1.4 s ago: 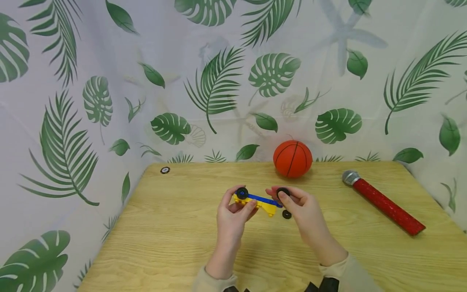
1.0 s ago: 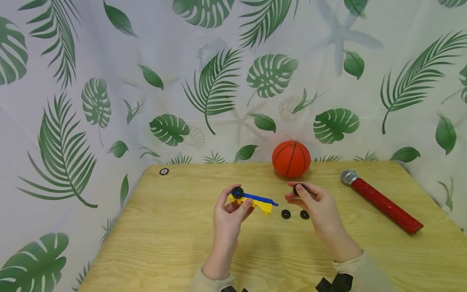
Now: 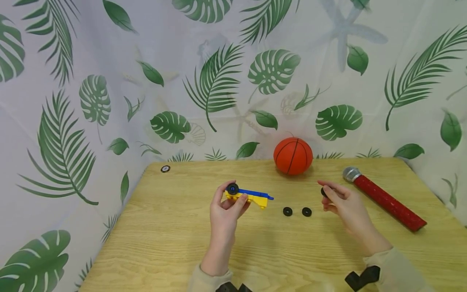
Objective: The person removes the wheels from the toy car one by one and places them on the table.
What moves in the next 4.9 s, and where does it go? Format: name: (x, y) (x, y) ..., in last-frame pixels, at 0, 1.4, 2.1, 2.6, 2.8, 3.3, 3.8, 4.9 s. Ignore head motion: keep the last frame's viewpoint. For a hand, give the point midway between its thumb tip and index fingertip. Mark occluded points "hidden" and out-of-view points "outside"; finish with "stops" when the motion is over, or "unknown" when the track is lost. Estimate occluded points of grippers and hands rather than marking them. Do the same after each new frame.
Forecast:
black toy wheel: (325, 191) (330, 203) (327, 208) stops
right hand: (320, 181) (325, 198) (325, 203) (324, 205) (324, 205) (325, 205) (327, 195) (315, 179)

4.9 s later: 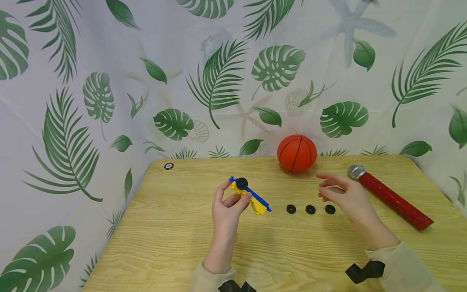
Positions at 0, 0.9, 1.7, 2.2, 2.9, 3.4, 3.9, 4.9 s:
yellow and blue toy car: (250, 196) (256, 200) (264, 203) (268, 207) (272, 212) (272, 213) (271, 211) (266, 211)
black toy wheel: (242, 183) (256, 186) (264, 187) (271, 191) (278, 196) (279, 196) (278, 195) (284, 192)
left hand: (248, 182) (257, 181) (266, 184) (271, 189) (276, 194) stops
right hand: (319, 177) (293, 177) (278, 187) (276, 193) (278, 197) (277, 197) (277, 196) (281, 193)

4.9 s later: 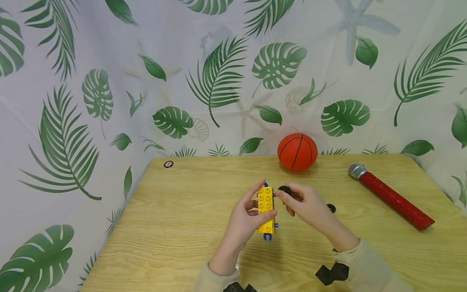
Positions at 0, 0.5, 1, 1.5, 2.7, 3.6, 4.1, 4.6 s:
yellow and blue toy car: (266, 211) (264, 208) (262, 208) (262, 209) (259, 208) (256, 208) stops
black toy wheel: (285, 191) (293, 189) (302, 187) (318, 186) (352, 194) (349, 201) (346, 206) (346, 207)
left hand: (275, 191) (272, 190) (271, 190) (271, 190) (269, 189) (265, 189) stops
right hand: (281, 193) (288, 190) (296, 188) (310, 183) (342, 185) (343, 192) (344, 197) (346, 199)

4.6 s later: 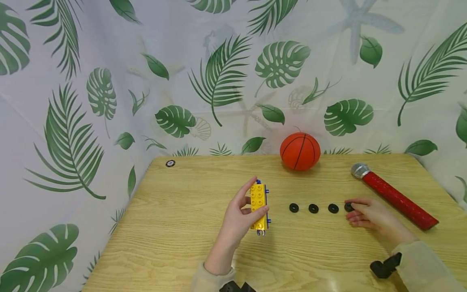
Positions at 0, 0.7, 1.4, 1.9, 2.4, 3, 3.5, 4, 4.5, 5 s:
yellow and blue toy car: (258, 207) (258, 206) (259, 203) (262, 202) (268, 207) (274, 208) (272, 217) (273, 224) (274, 231) (274, 234)
left hand: (268, 188) (265, 186) (266, 193) (269, 195) (275, 200) (269, 200) (263, 207) (266, 216) (267, 224) (266, 226)
right hand: (348, 199) (347, 192) (326, 181) (307, 182) (285, 191) (291, 198) (288, 209) (291, 219) (292, 225) (291, 229)

